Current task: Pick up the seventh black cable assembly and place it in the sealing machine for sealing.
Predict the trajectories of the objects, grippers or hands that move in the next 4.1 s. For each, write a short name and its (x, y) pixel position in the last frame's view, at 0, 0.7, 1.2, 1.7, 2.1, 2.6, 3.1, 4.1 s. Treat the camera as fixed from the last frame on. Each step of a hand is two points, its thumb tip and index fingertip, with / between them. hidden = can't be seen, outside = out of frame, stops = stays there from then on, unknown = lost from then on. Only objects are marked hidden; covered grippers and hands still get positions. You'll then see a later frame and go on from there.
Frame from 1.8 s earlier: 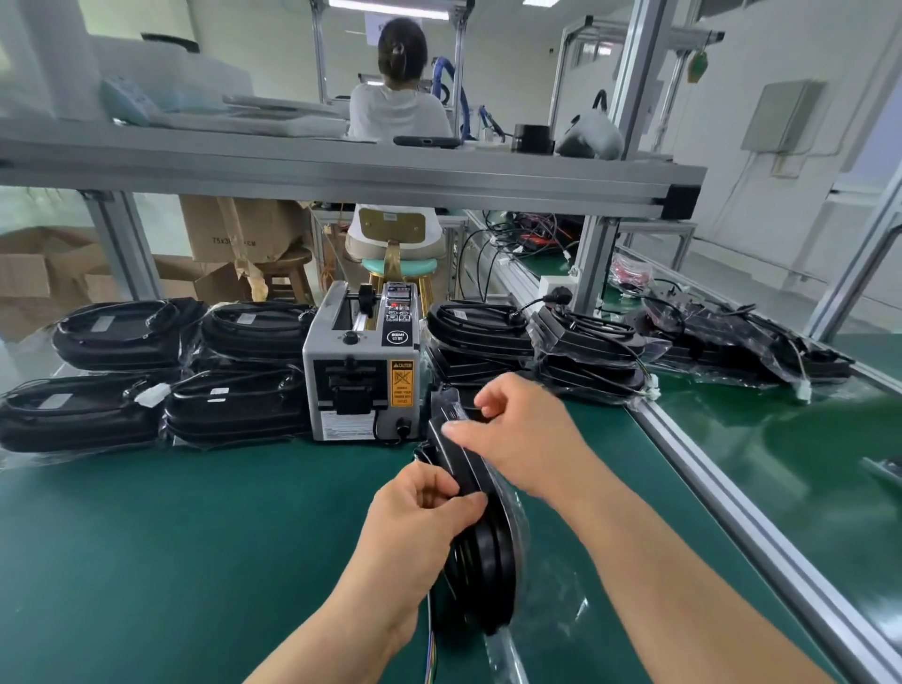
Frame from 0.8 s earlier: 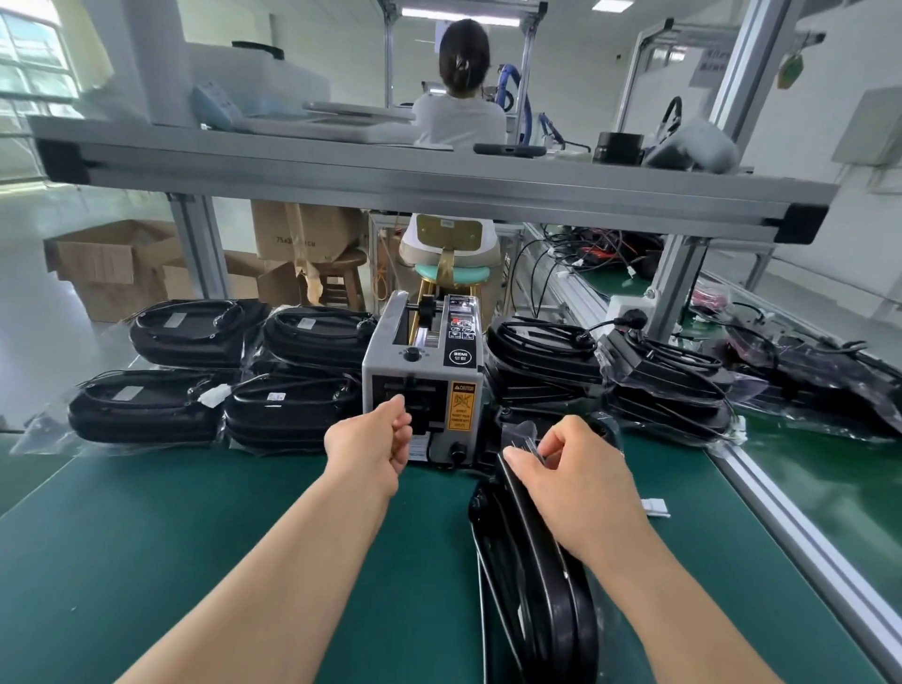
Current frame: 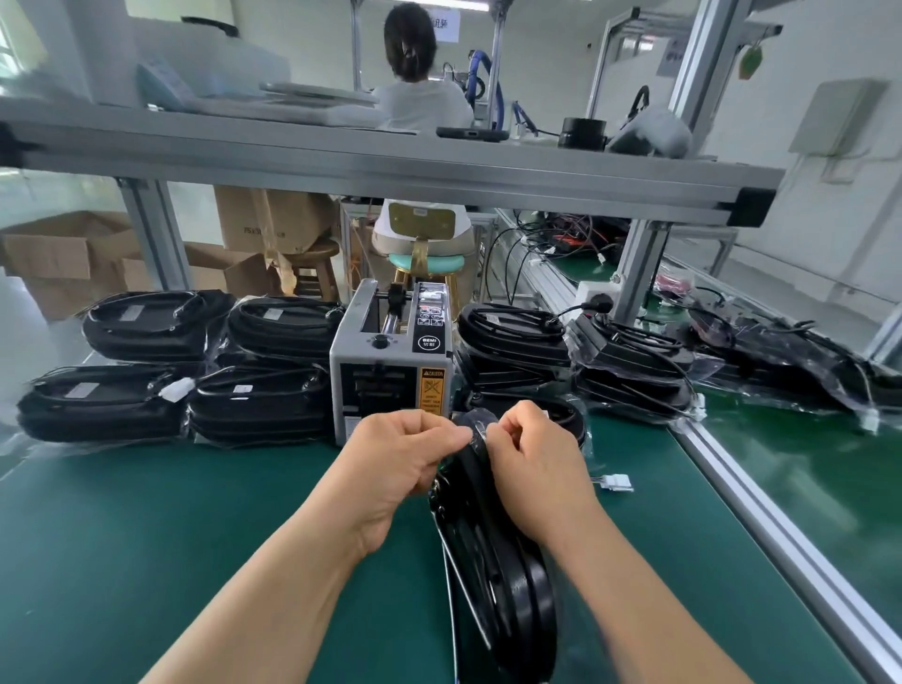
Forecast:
black oval cable assembly in clear film: (496, 550) (494, 551) (496, 552) (495, 551) (494, 551) (496, 554) (495, 549) (538, 622)
left hand: (474, 429)/(463, 446) (473, 428)/(459, 442) (474, 426)/(458, 435) (475, 427)/(462, 420) (469, 428)/(475, 434) (481, 424)/(473, 437) (471, 448)/(477, 437) (440, 497)/(480, 468)
right hand: (492, 421)/(496, 444) (494, 416)/(496, 441) (493, 416)/(496, 443) (491, 416)/(493, 441) (493, 416)/(493, 443) (497, 419)/(496, 444) (489, 412)/(490, 439) (603, 491)/(538, 483)

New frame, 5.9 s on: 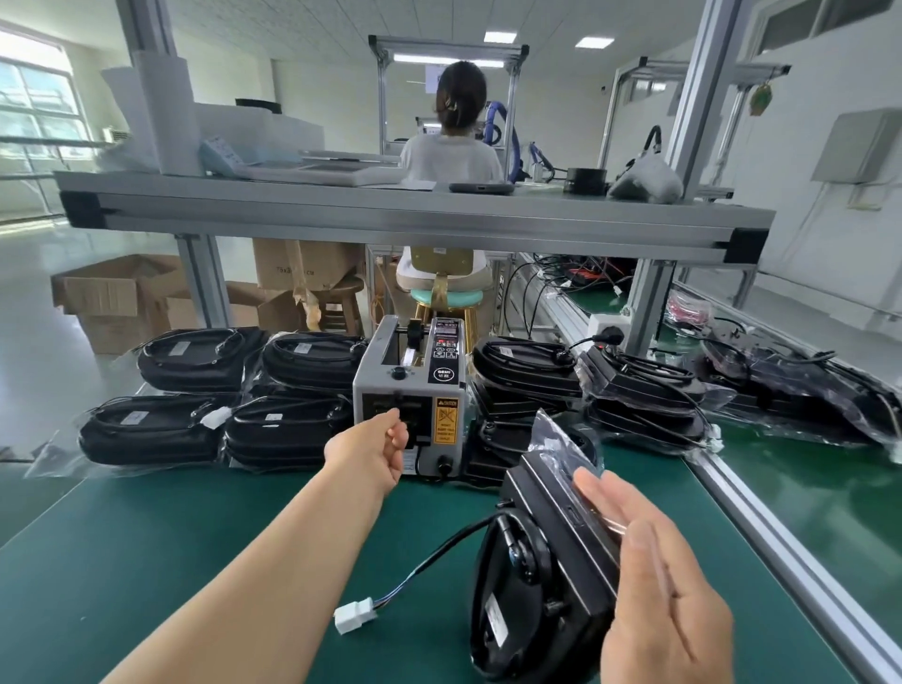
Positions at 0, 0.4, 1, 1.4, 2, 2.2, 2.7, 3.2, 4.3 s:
black oval cable assembly in clear film: hidden (551, 581) (550, 633) (541, 632) (541, 634) (535, 630) (538, 628) (537, 627) (473, 565)

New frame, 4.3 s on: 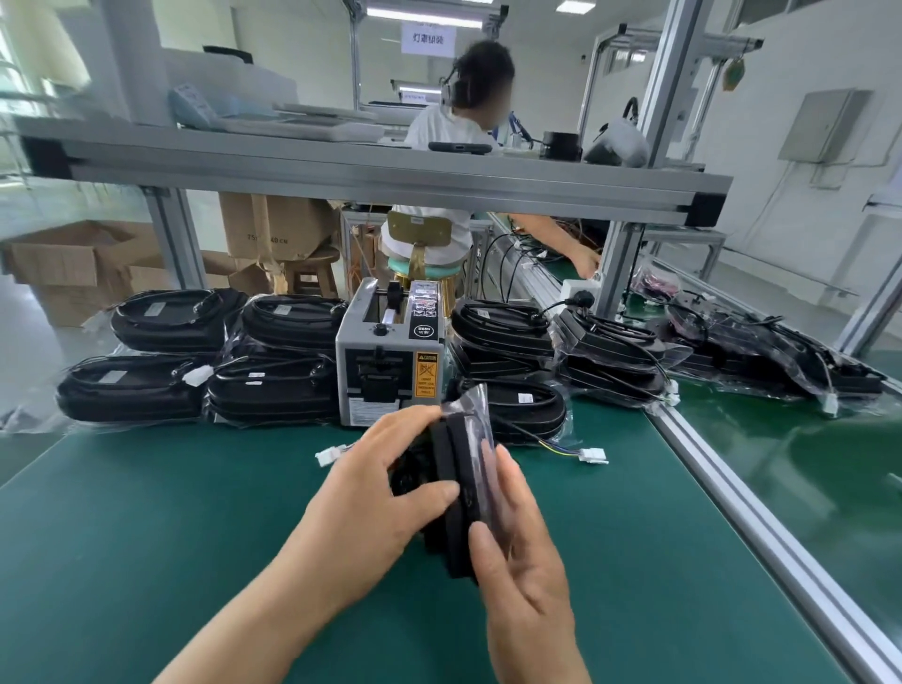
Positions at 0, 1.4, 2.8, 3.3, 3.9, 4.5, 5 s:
black oval cable assembly in clear film: (454, 487) (438, 499) (451, 520) (449, 519) (450, 507) (449, 510) (448, 496)
left hand: (461, 485)/(464, 410) (381, 377)/(379, 383) (468, 492)/(451, 508) (473, 493)/(454, 510) (484, 500)/(446, 489) (457, 500)/(447, 489) (459, 499)/(448, 486)
right hand: (470, 532)/(493, 456) (461, 526)/(460, 485) (486, 505)/(464, 477) (485, 509)/(465, 474) (484, 509)/(463, 469) (442, 422)/(457, 392) (437, 388)/(450, 409)

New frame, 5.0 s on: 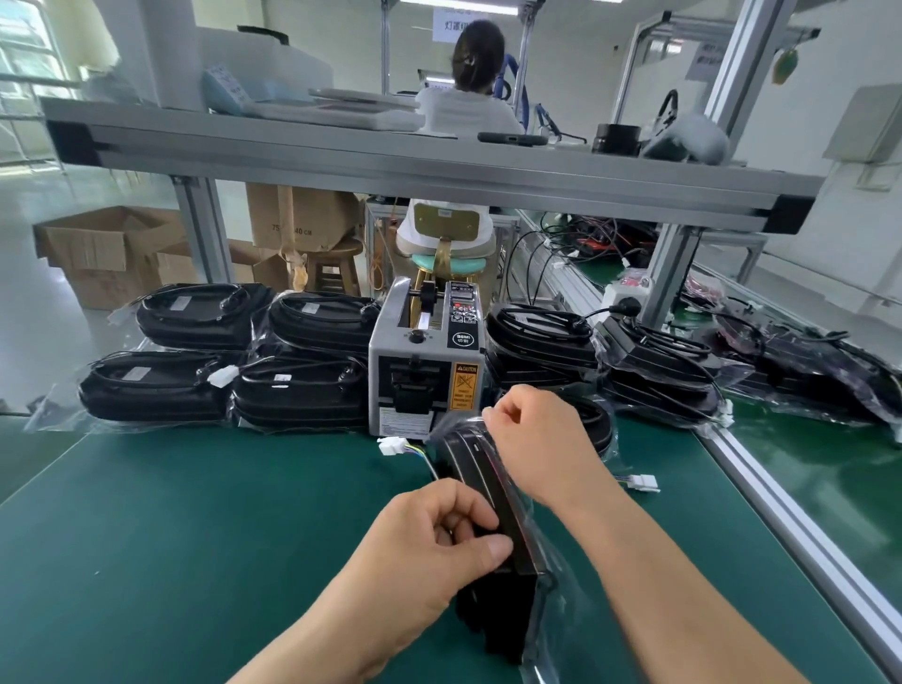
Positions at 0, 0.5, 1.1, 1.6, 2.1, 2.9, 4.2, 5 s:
black oval cable assembly in clear film: (496, 536) (482, 536) (491, 530) (492, 541) (488, 540) (487, 541) (489, 546) (499, 557)
left hand: (511, 544)/(501, 529) (404, 388)/(409, 397) (407, 379)/(400, 384) (474, 446)/(458, 458) (476, 438)/(462, 451) (478, 439)/(464, 454) (462, 435)/(454, 439) (457, 439)/(464, 441)
right hand: (481, 407)/(495, 432) (479, 408)/(495, 431) (474, 409)/(491, 425) (488, 415)/(489, 441) (494, 410)/(492, 437) (494, 410)/(491, 438) (475, 416)/(487, 439) (544, 419)/(510, 439)

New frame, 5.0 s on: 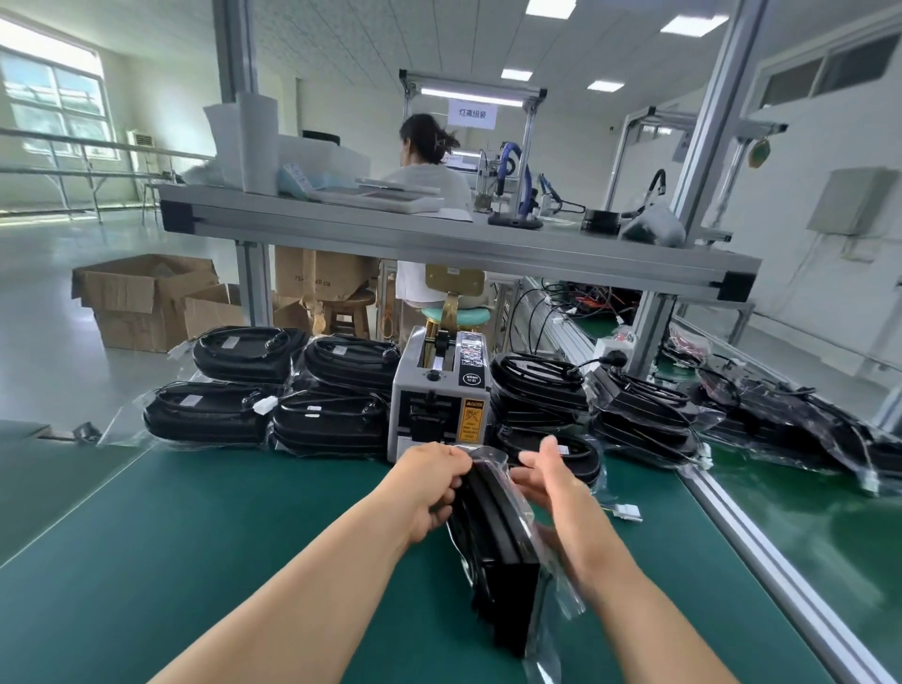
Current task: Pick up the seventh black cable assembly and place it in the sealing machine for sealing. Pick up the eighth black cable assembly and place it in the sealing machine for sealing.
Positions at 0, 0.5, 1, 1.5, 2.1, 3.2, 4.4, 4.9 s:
black oval cable assembly in clear film: (499, 550) (512, 545) (432, 548) (290, 464) (311, 471) stops
black oval cable assembly in clear film: (550, 454) (550, 454) (550, 454) (550, 454) (550, 454) (542, 460) (537, 508) (461, 538)
left hand: (465, 460)/(471, 460) (463, 483)/(480, 464) (355, 513)/(347, 483) (235, 440)/(224, 453) (265, 458)/(245, 484) (568, 484)/(549, 409) (557, 546)/(553, 476) (507, 622)/(495, 537)
right hand: (535, 438)/(509, 458) (462, 650)/(514, 526) (462, 653)/(443, 562) (317, 478)/(345, 454) (355, 488)/(378, 455) (609, 457)/(628, 446) (629, 472)/(615, 474) (548, 554)/(534, 505)

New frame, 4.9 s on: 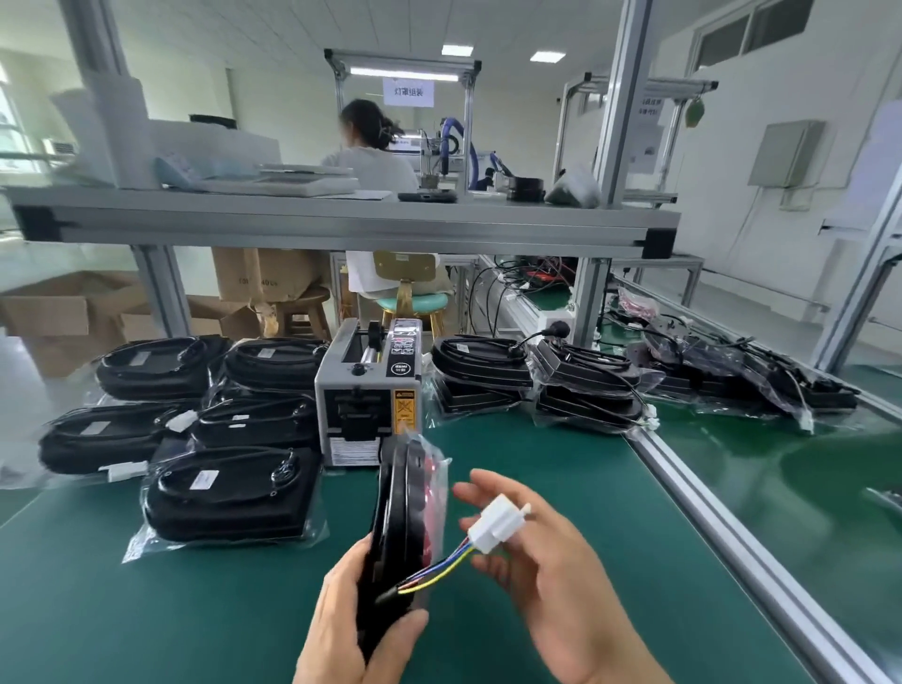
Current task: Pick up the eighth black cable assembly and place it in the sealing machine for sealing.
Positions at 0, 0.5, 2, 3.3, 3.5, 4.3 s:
black oval cable assembly in clear film: (402, 536) (395, 552) (449, 544) (438, 537) stops
right hand: (470, 548)/(455, 497) outside/(379, 482) (425, 583)/(430, 485) (409, 581)/(411, 485) stops

